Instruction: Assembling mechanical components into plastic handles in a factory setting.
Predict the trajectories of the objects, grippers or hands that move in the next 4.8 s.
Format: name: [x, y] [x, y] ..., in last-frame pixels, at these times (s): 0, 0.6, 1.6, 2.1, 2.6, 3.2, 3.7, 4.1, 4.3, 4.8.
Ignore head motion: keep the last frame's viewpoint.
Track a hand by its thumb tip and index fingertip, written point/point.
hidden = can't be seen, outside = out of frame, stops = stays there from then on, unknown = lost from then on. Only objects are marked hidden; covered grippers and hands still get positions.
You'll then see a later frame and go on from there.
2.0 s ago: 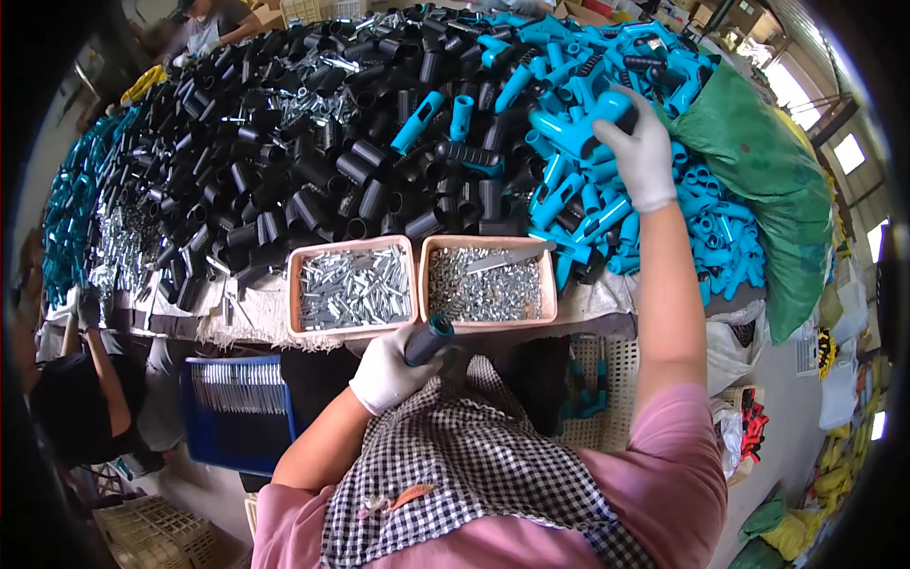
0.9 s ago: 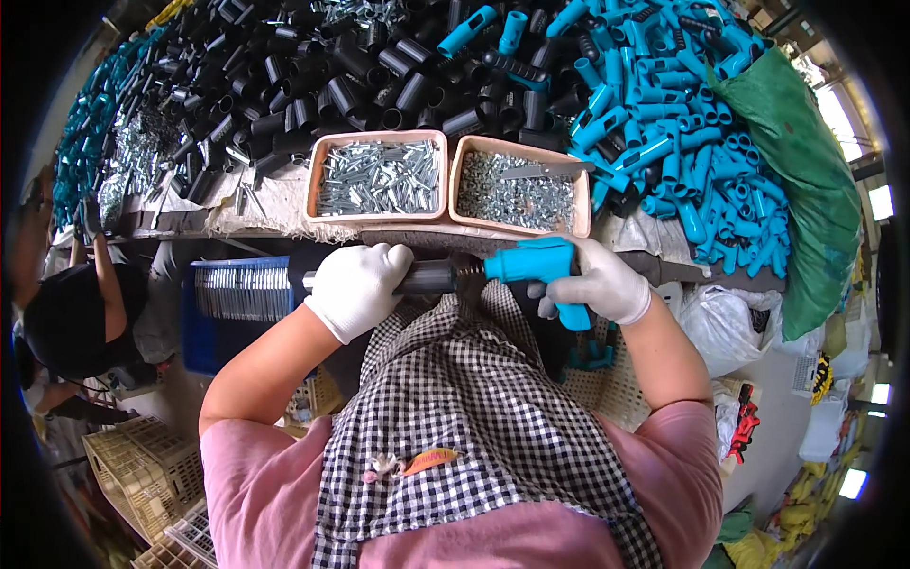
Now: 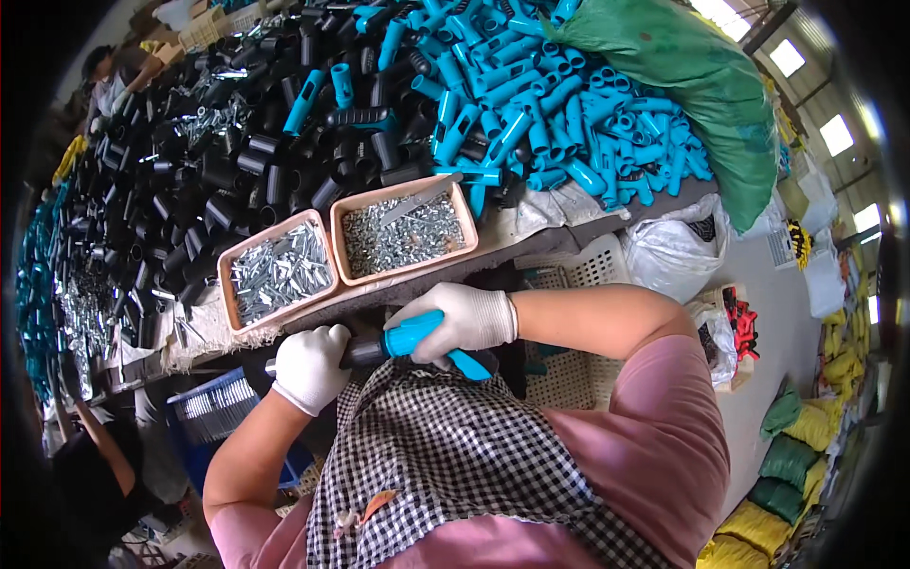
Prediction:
teal and black tool shaft with metal tip: [336, 357] [370, 404] [296, 319] [309, 323] [317, 335] [339, 374] [263, 289] [315, 308] [318, 313] [341, 328]
teal pistol-grip handle with black insert: [429, 336] [449, 336] [380, 260] [378, 257] [391, 276] [407, 315] [339, 368] hidden hidden hidden
left hand: [342, 360]/[338, 342] [375, 427]/[379, 419] [333, 326]/[324, 313] [349, 341]/[334, 332] [350, 347]/[338, 338] [367, 395]/[357, 382] [222, 254]/[248, 238] [328, 308]/[329, 305] [336, 308]/[331, 318] [363, 326]/[356, 322]
right hand: [421, 359]/[393, 344] [450, 378]/[422, 379] [452, 274]/[431, 245] [439, 239]/[404, 206] [437, 227]/[406, 221] [407, 331]/[372, 320] [380, 382]/[319, 354] [420, 145]/[417, 139] [431, 151]/[430, 137] [440, 147]/[423, 134]

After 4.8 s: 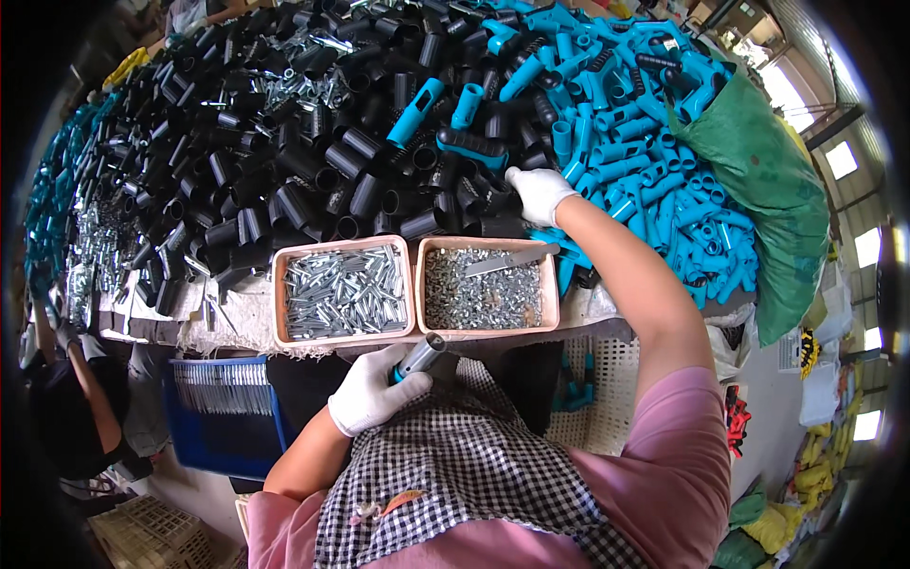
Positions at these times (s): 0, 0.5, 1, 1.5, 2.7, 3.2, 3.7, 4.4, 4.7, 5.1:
teal and black tool shaft with metal tip: [402, 374] [407, 385] [386, 410] [383, 400] [394, 416] [391, 431] [387, 424] [323, 379] [410, 353] [439, 367]
teal pistol-grip handle with black insert: hidden hidden hidden [294, 411] hidden [320, 487] [365, 458] [444, 401] [482, 368] [468, 372]
small black cylindrical cap: hidden [482, 138] [499, 244] [487, 370] [474, 395] [464, 398] [465, 401] hidden hidden hidden
left hand: [429, 382]/[417, 369] [433, 394]/[422, 375] [417, 413]/[407, 387] [444, 407]/[416, 390] [441, 428]/[425, 404] [435, 420]/[421, 432] [435, 430]/[414, 416] [286, 353]/[309, 354] [413, 344]/[429, 344] [452, 337]/[470, 339]
right hand: [533, 201]/[519, 180] [510, 146]/[495, 111] [486, 273]/[479, 256] [475, 369]/[467, 369] [473, 409]/[482, 390] [467, 416]/[468, 388] [468, 426]/[475, 392] [446, 432]/[420, 369] [465, 373]/[459, 371] [460, 367]/[459, 374]

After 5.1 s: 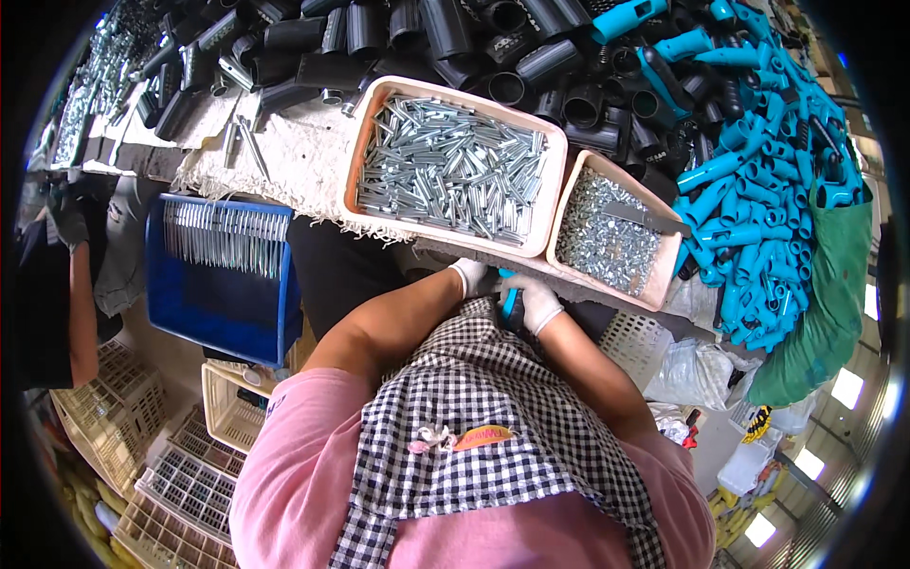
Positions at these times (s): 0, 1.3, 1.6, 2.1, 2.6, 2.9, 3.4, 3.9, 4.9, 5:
teal and black tool shaft with metal tip: [481, 273] [461, 292] [540, 356] [586, 337] hidden hidden hidden hidden hidden hidden
teal pistol-grip handle with black insert: [509, 290] [527, 343] [572, 408] [585, 367] hidden hidden hidden hidden hidden hidden
slotted metal tube with black end: hidden hidden hidden hidden hidden hidden [658, 126] [710, 219] [697, 301] [671, 306]
left hand: [503, 245]/[520, 255] [429, 218]/[450, 219] [520, 290]/[539, 291] [510, 317]/[505, 305] [538, 329]/[533, 312] [613, 237]/[601, 230] outside [527, 148]/[499, 189] [628, 271]/[658, 251] [657, 226]/[684, 209]
right hand: [507, 283]/[503, 290] [526, 338]/[501, 305] [549, 398]/[547, 355] [573, 359]/[582, 356] [652, 328]/[642, 318] [665, 144]/[660, 138] [668, 140]/[673, 132] [739, 219]/[733, 196] [711, 294]/[698, 278] [688, 316]/[660, 288]

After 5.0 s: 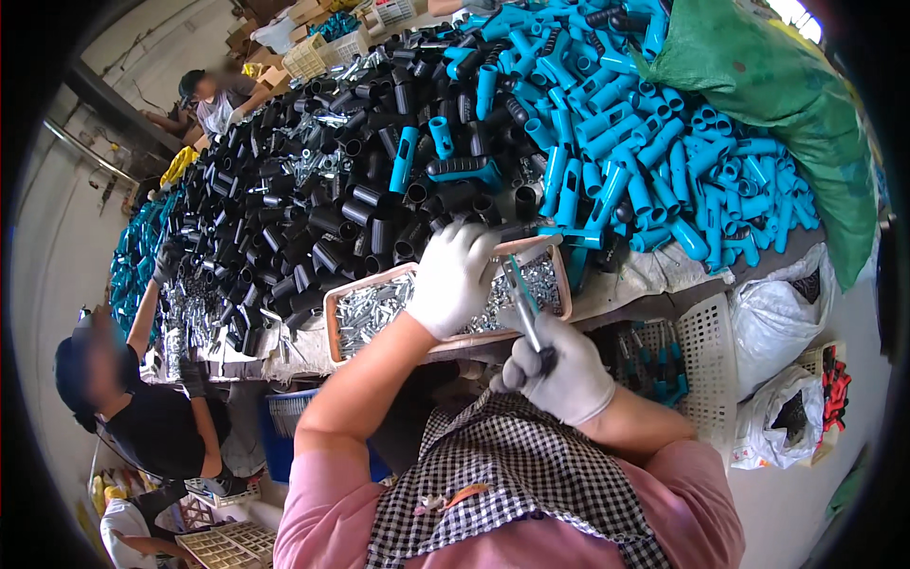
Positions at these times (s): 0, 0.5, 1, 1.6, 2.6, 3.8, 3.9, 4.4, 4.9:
slotted metal tube with black end: [526, 310] [535, 288] [521, 318] [535, 326] [523, 319] [495, 395] [489, 391] [452, 367] [417, 372]
teal slotted sleeve: [404, 159] [372, 151] [365, 172] stops
black plastic sleeve: hidden hidden hidden hidden [473, 286] [452, 286] stops
left hand: [498, 266]/[498, 239] [353, 178]/[347, 168] [524, 232]/[526, 224] [524, 212]/[521, 207] [513, 187]/[510, 174] [482, 415]/[476, 386] [476, 412]/[467, 388] [442, 380]/[434, 364] [419, 397]/[392, 360]
right hand: [548, 305]/[508, 305] [555, 309]/[524, 303] [542, 336]/[528, 320] [548, 342]/[539, 326] [536, 335]/[531, 318] [500, 397]/[479, 370] [488, 397]/[456, 351] [430, 393]/[421, 340] [403, 390]/[393, 357]

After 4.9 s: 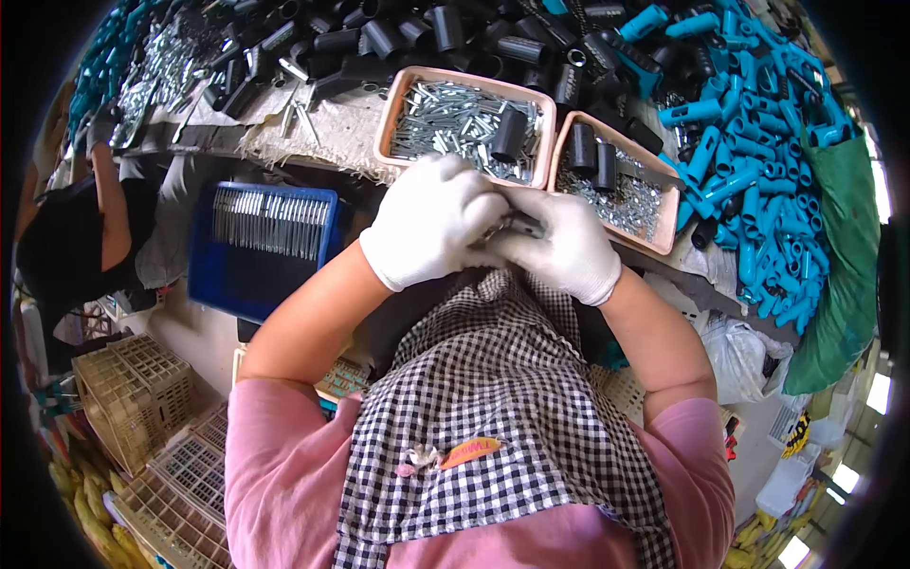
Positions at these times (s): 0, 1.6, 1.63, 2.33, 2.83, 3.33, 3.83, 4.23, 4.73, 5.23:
slotted metal tube with black end: [518, 225] [530, 204] [526, 203] [540, 194] [577, 214] [557, 234] [523, 259] [526, 278] [561, 287] [577, 284]
thin metal rod: hidden hidden hidden hidden hidden hidden hidden [341, 222] [506, 247] [522, 243]
left hand: [493, 255]/[491, 193] [437, 264]/[436, 261] [434, 261]/[432, 259] [363, 252]/[352, 246] [519, 72]/[518, 33] [296, 223]/[290, 226] [315, 225]/[319, 218] [317, 200]/[321, 203] [487, 218]/[496, 224] [494, 204]/[513, 224]
right hand: [492, 239]/[490, 190] [516, 222]/[532, 193] [514, 220]/[529, 193] [541, 219]/[553, 185] [586, 245]/[584, 215] [564, 261]/[566, 228] [529, 284]/[534, 249] [534, 297]/[542, 270] [564, 304]/[577, 286] [580, 303]/[596, 282]

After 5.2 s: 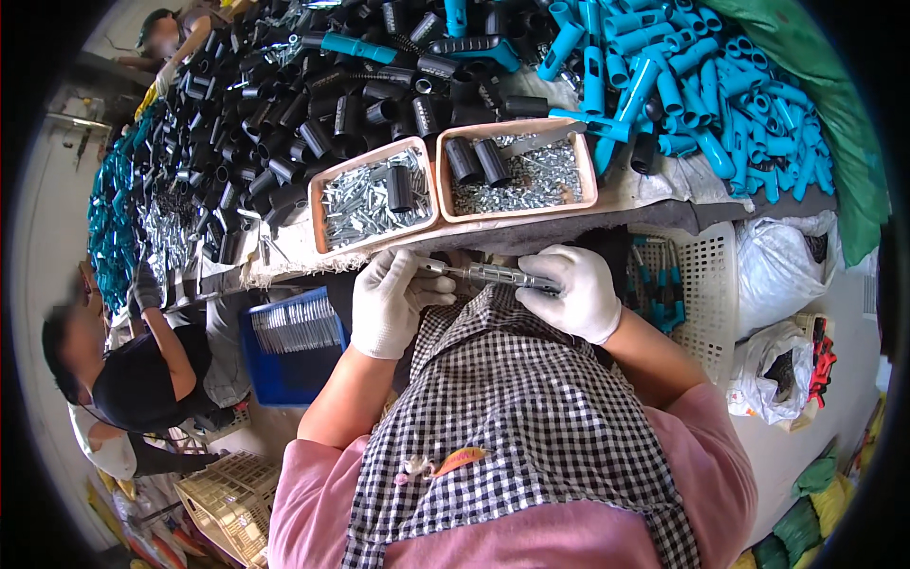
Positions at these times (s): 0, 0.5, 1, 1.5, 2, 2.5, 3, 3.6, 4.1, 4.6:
slotted metal tube with black end: [512, 277] [516, 275] [513, 263] [562, 242] [603, 231] [563, 231] [524, 301] hidden hidden hidden
thin metal rod: [439, 267] [455, 263] [466, 251] [521, 217] [572, 203] hidden hidden hidden hidden hidden
teal slotted sleeve: [593, 81] [593, 81] [593, 81] [593, 81] [586, 89] [476, 173] [464, 305] [485, 261] [479, 269] [492, 286]
left hand: [398, 249]/[424, 256] [427, 247]/[448, 252] [452, 236]/[473, 255] [511, 192]/[524, 194] [603, 90]/[579, 42] [462, 170]/[443, 131] [446, 325]/[447, 288] [350, 205]/[343, 183] [438, 255]/[422, 250] [465, 291]/[461, 288]
right hand: [525, 293]/[530, 267] [525, 290]/[530, 265] [524, 283]/[530, 254] [563, 264]/[576, 237] [603, 253]/[616, 234] [572, 256]/[581, 231] [504, 326]/[503, 285] [493, 289]/[498, 265] [490, 292]/[500, 265] [485, 307]/[494, 277]

